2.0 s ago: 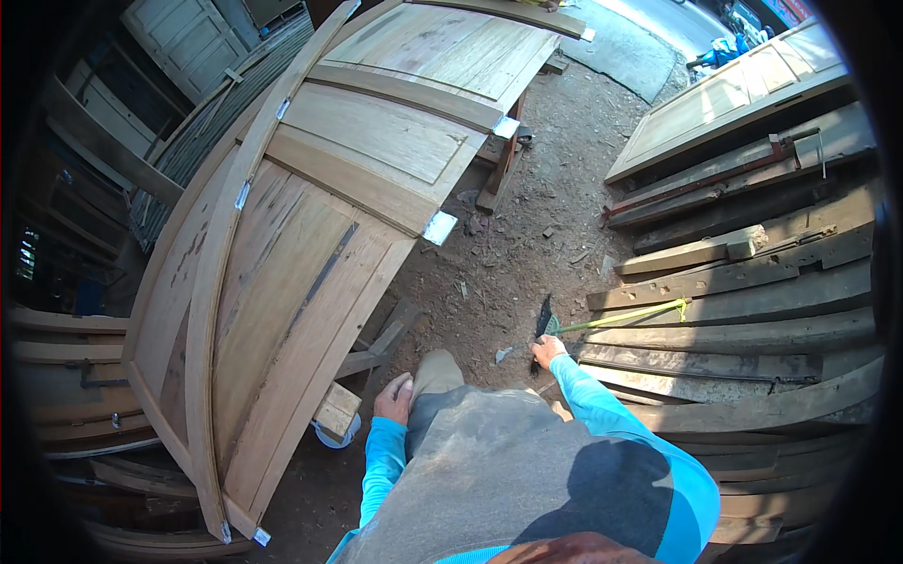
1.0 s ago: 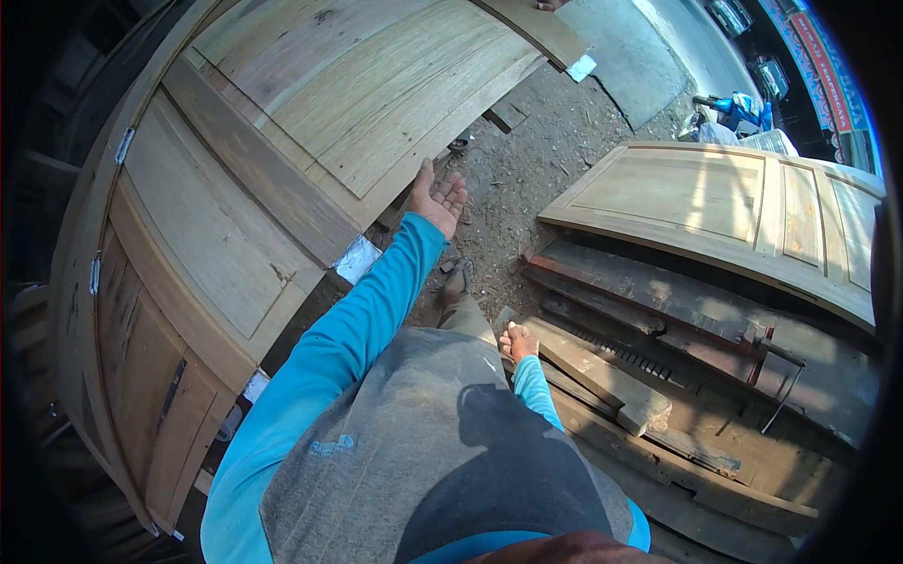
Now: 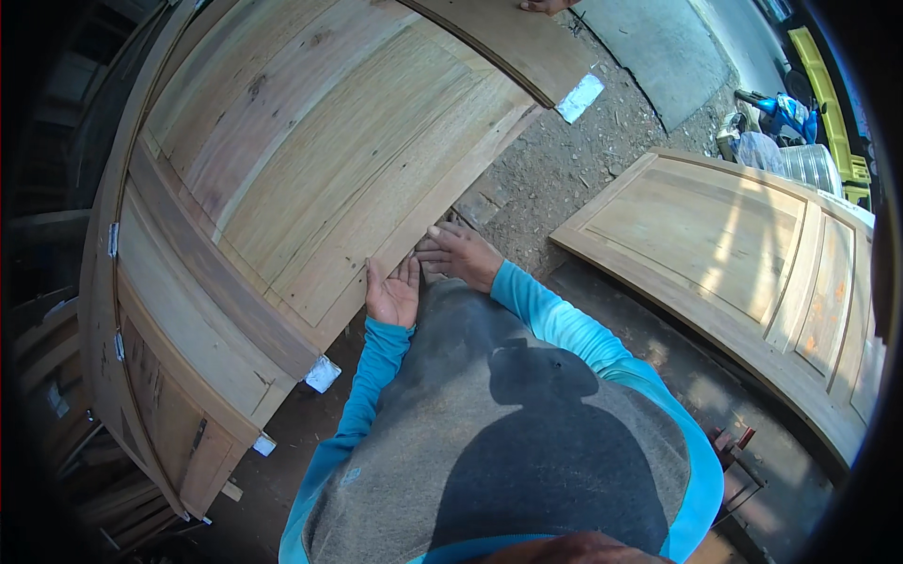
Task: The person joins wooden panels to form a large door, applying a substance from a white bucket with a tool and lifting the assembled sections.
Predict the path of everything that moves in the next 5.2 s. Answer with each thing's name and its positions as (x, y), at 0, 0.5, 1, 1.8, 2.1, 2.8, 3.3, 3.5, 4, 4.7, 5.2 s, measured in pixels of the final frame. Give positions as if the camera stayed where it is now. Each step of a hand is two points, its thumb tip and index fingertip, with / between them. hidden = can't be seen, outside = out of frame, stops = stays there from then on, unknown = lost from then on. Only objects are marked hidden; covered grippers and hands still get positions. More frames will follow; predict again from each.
left hand: (368, 263)/(386, 246) (365, 271)/(382, 253) (366, 278)/(383, 258) (378, 270)/(390, 258) (379, 269)/(388, 257) (388, 267)/(384, 258) (399, 266)/(399, 260) (430, 294)/(417, 284) (391, 428)/(387, 428) (373, 472)/(374, 469) (396, 497)/(400, 494)
right hand: (437, 231)/(425, 233) (431, 211)/(411, 219) (430, 215)/(412, 225) (453, 222)/(446, 233) (460, 204)/(455, 221) (456, 198)/(451, 213) (440, 195)/(435, 209) (394, 221)/(393, 231) (267, 469)/(264, 454) outside outside

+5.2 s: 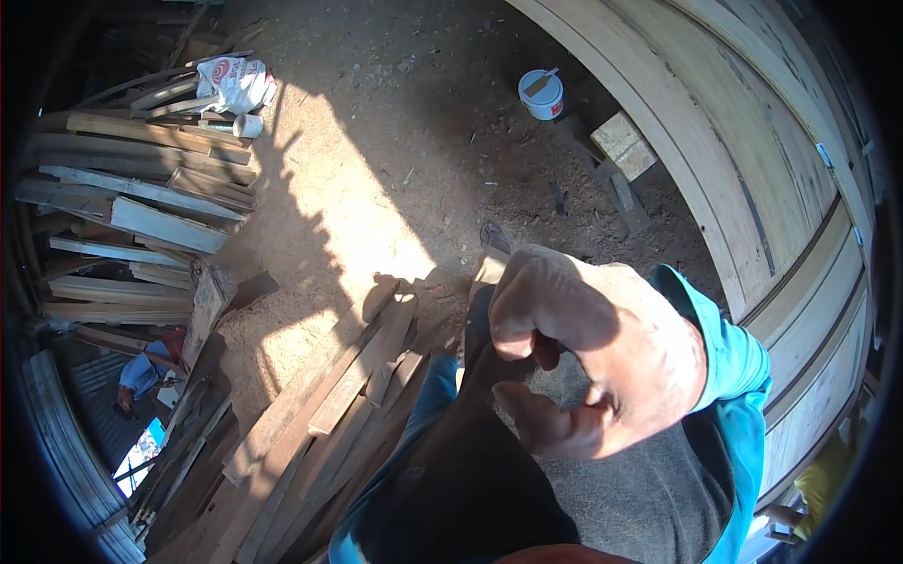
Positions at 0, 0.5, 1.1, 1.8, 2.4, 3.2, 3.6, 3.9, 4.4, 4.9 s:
long wooden plank with glued mortises: (830, 138) (830, 138) (798, 99) (740, 48) (534, 11) (462, 28) (490, 4) (512, 18) (494, 6) outside
left hand: (457, 337)/(451, 334) (393, 66)/(389, 56) outside outside outside outside outside/(385, 10) outside/(377, 10) outside/(389, 1) outside/(394, 4)
right hand: (525, 374)/(532, 338) (507, 161)/(530, 155) (536, 69)/(555, 80) (438, 6)/(460, 24) outside (407, 45)/(428, 48) (418, 37)/(439, 46) (419, 31)/(439, 42) (432, 37)/(448, 46) (440, 37)/(455, 47)

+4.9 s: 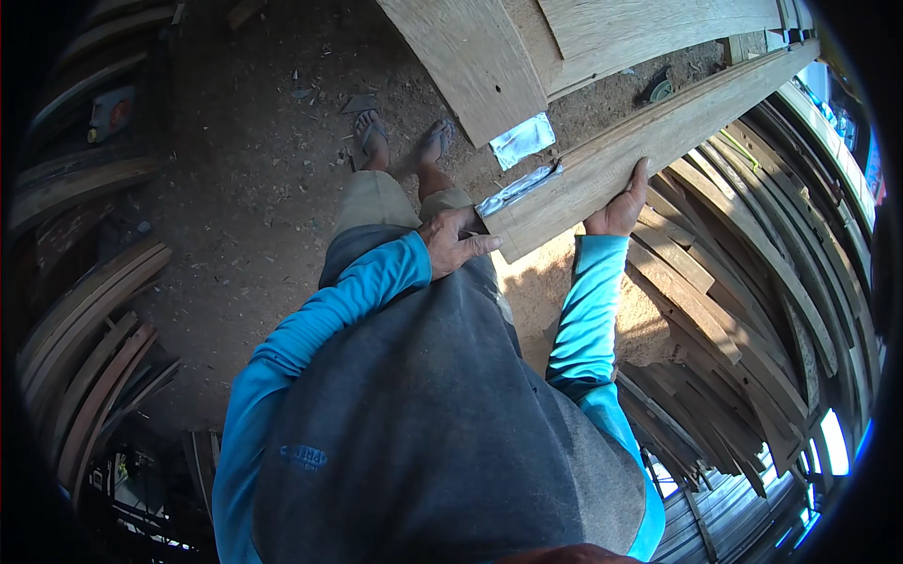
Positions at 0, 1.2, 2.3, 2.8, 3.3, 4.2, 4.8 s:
long wooden plank with glued mortises: (727, 96) (772, 92) (742, 93) (742, 90) (733, 84) (723, 77) (728, 52)
left hand: (498, 242)/(497, 222) outside outside outside outside/(429, 0) outside/(431, 8) outside
right hand: (648, 164)/(624, 142) (646, 171)/(625, 148) (654, 160)/(629, 139) (619, 174)/(597, 156) (619, 175)/(592, 155) (602, 187)/(571, 165) (585, 175)/(560, 166)

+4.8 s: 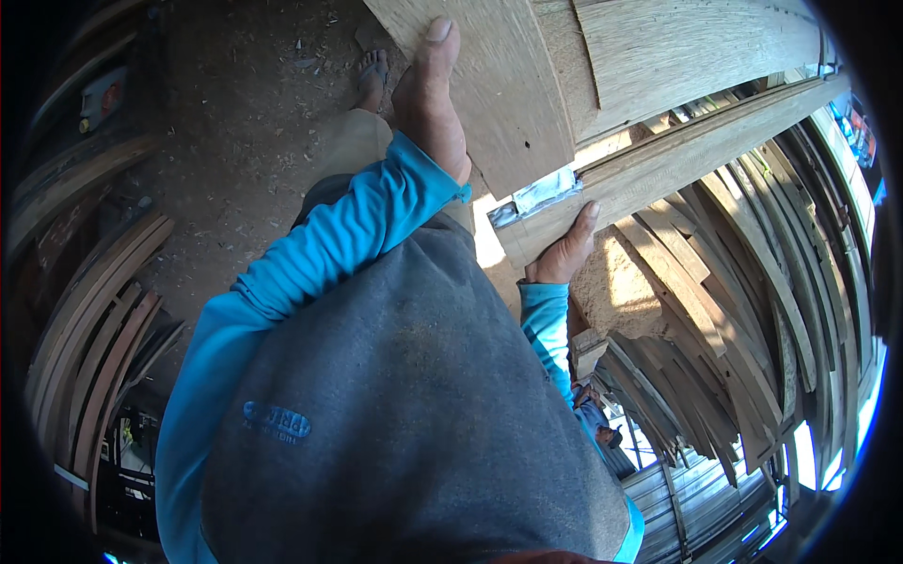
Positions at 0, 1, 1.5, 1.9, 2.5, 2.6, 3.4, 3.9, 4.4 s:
long wooden plank with glued mortises: (769, 116) (792, 155) (815, 145) (816, 114) (815, 99) stops
left hand: (440, 35)/(458, 20) (489, 237)/(496, 216) (461, 246)/(465, 217) (439, 242)/(437, 213) (739, 59)/(706, 54) (738, 47)/(714, 37) (697, 35)/(681, 26) (713, 39)/(692, 32) (718, 44)/(696, 37)
right hand: (598, 212)/(576, 190) (581, 202)/(565, 173) (768, 134)/(752, 109) (797, 109)/(781, 85) (802, 110)/(786, 87) (805, 110)/(788, 87) (799, 113)/(778, 90) stops

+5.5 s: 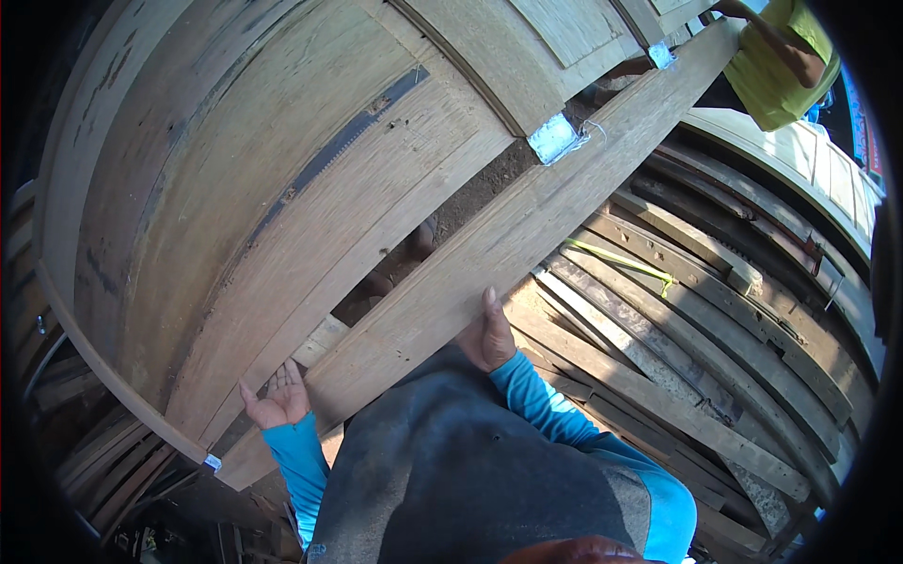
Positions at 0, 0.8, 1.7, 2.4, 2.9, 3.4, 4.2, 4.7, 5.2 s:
long wooden plank with glued mortises: (539, 214) (567, 204) (561, 203) (564, 207) (558, 199) (548, 213) (557, 218) (556, 206) (557, 220)
left hand: (237, 378)/(266, 359) (316, 248)/(354, 230) (323, 245)/(357, 232) (322, 252)/(357, 239) (322, 251)/(352, 235) (326, 254)/(354, 241) (323, 254)/(360, 243) (331, 261)/(379, 252) (257, 457)/(275, 453)
right hand: (490, 294)/(458, 276) (571, 208)/(539, 199) (570, 210)/(541, 206) (568, 209)/(540, 207) (566, 207)/(540, 205) (574, 212)/(540, 209) (632, 198)/(590, 184) (612, 177)/(577, 165) (623, 191)/(585, 173)

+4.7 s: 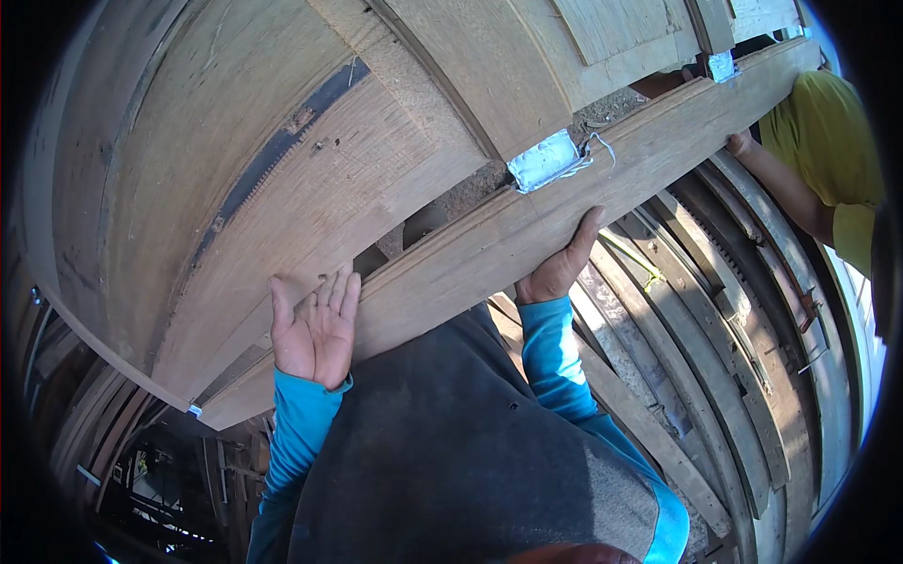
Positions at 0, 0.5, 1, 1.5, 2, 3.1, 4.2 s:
long wooden plank with glued mortises: (533, 228) (537, 227) (537, 224) (523, 215) (386, 294) (275, 381) (209, 403)
left hand: (270, 281)/(324, 260) (230, 414)/(246, 405) (235, 399)/(241, 372) (243, 397)/(249, 366) (250, 390)/(258, 355) (181, 410)/(189, 388) (143, 380)/(154, 348)
right hand: (609, 216)/(573, 178) (619, 229)/(582, 185) (644, 225)/(615, 177) (650, 206)/(618, 163) (622, 185)/(599, 146) (283, 394)/(286, 361) (233, 409)/(249, 380)

